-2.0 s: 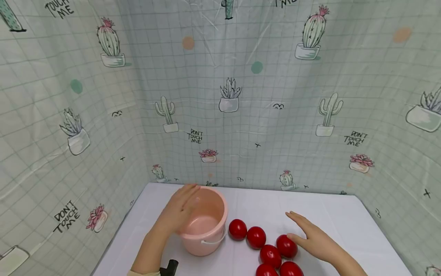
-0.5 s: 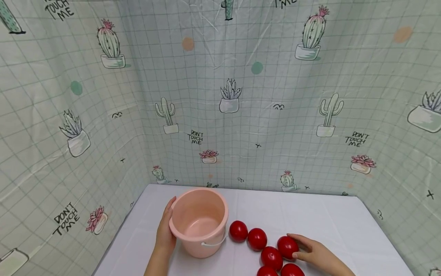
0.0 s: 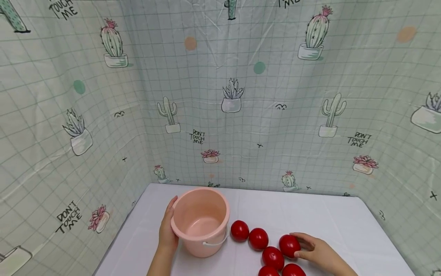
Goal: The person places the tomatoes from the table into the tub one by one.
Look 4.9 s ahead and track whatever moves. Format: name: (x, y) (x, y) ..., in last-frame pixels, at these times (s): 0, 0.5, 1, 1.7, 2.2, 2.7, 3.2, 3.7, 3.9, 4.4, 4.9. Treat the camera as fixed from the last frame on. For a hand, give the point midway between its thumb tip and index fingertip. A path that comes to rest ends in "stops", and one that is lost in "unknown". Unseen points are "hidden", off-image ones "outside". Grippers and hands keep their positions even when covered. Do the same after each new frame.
red tomato: (289, 246) (285, 226) (274, 202) (247, 192) (219, 194) (200, 200) (191, 213) (187, 220) (187, 222) (187, 225) (197, 226)
right hand: (292, 241) (288, 221) (279, 199) (252, 187) (226, 188) (208, 194) (200, 207) (197, 214) (196, 216) (198, 215) (196, 209)

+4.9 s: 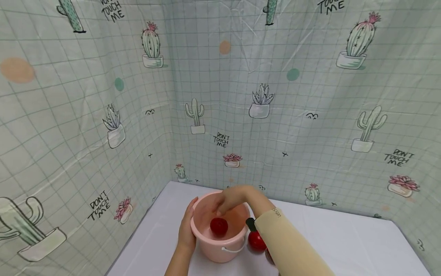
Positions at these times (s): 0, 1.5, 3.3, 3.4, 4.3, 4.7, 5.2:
red tomato: hidden hidden hidden hidden (319, 263) (318, 246) (308, 225)
right hand: (217, 212) (307, 256) unknown

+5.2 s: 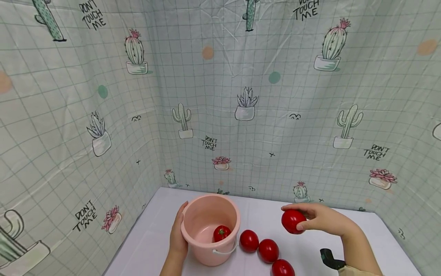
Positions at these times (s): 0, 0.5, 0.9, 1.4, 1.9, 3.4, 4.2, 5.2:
red tomato: (294, 221) (275, 210) (260, 205) (239, 203) (222, 206) (206, 227) hidden hidden
right hand: (290, 215) (271, 205) (257, 201) (236, 198) (218, 202) (202, 227) (206, 225) (241, 214)

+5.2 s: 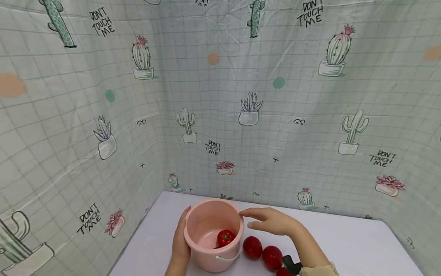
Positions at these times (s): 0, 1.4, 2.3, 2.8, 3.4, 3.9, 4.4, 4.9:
red tomato: (272, 258) (272, 258) (273, 257) (275, 255) (277, 245) (275, 229) (271, 215) (259, 204)
right hand: (245, 218) (276, 250) (275, 251) (277, 248) (279, 239) (278, 223) (273, 209) (262, 198)

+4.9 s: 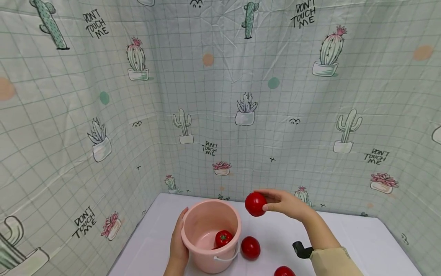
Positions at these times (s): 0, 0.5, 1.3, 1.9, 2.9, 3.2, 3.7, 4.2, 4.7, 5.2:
red tomato: (256, 204) (244, 206) (218, 216) (203, 225) (203, 242) stops
right hand: (259, 198) (246, 199) (218, 207) (203, 218) (211, 221) (224, 218) (258, 227) (281, 251) (285, 258) (285, 266)

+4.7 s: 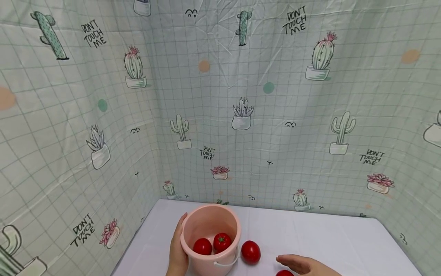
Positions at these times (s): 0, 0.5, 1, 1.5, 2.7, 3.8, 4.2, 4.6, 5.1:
red tomato: (285, 274) (285, 274) (284, 273) (285, 273) (286, 262) (276, 227) (266, 217) (249, 214) (234, 216)
right hand: (285, 261) (285, 269) (284, 272) (284, 272) (286, 253) (276, 220) (266, 211) (249, 208) (234, 211)

